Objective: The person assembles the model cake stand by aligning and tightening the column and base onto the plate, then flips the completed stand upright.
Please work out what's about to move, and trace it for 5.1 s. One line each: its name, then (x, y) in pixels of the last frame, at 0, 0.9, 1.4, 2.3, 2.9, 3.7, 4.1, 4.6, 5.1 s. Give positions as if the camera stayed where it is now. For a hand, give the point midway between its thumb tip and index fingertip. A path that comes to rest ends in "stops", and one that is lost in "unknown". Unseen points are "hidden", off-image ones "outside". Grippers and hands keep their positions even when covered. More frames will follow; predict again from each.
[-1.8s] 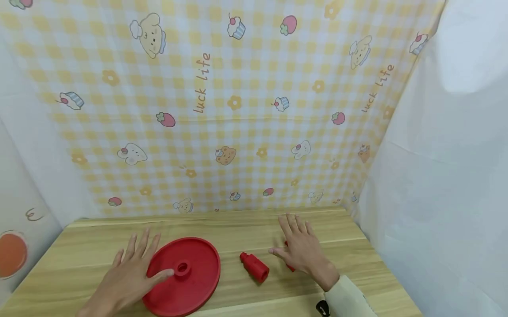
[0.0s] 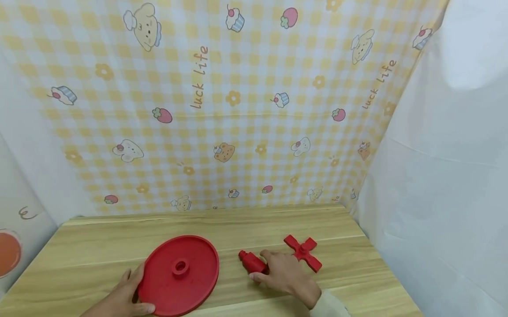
red cylindrical column: (253, 262) (252, 252) (241, 242) (223, 237) (208, 240) (187, 246) (183, 248) (179, 254) (178, 255)
right hand: (252, 271) (252, 258) (239, 246) (217, 241) (200, 244) (179, 248) (174, 249) (170, 259) (171, 260)

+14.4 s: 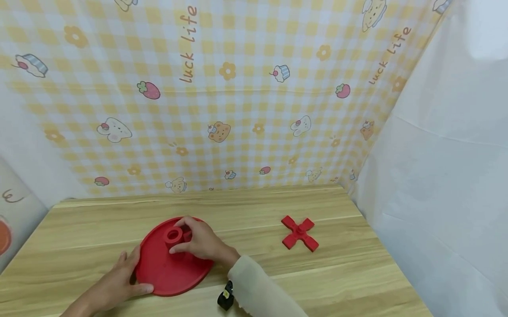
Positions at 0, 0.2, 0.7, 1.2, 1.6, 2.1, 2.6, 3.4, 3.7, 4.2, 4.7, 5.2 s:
red cross-shaped base: (300, 232) (300, 232) (300, 232) (300, 232) (300, 232) (300, 232) (300, 232) (300, 232) (300, 232) (300, 232) (296, 227) (286, 217)
right hand: (167, 242) (167, 242) (166, 238) (165, 239) (165, 241) (172, 238) (219, 220) (305, 219) (305, 226) (306, 227) (304, 226) (293, 214)

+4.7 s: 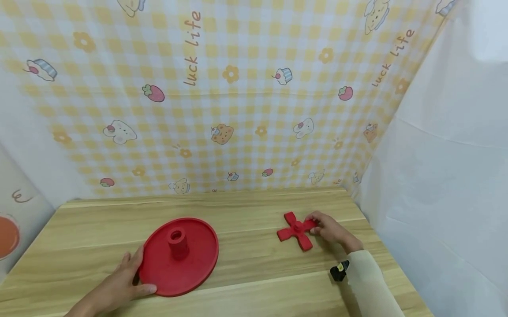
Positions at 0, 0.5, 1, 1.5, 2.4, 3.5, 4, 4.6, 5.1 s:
red cross-shaped base: (298, 229) (288, 219) (272, 214) (258, 211) (224, 215) (175, 227) (166, 232) (158, 237) (171, 233)
right hand: (306, 228) (295, 216) (278, 209) (261, 202) (217, 203) (155, 225) (144, 233) (143, 242) (159, 226)

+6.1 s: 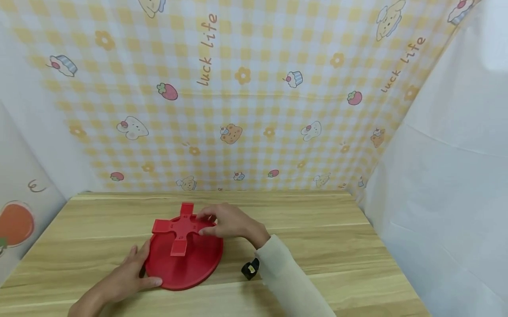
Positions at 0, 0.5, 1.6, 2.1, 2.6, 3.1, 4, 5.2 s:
right hand: (193, 230) (190, 226) (190, 218) (196, 230) (196, 228) (186, 211) (198, 226) (197, 240)

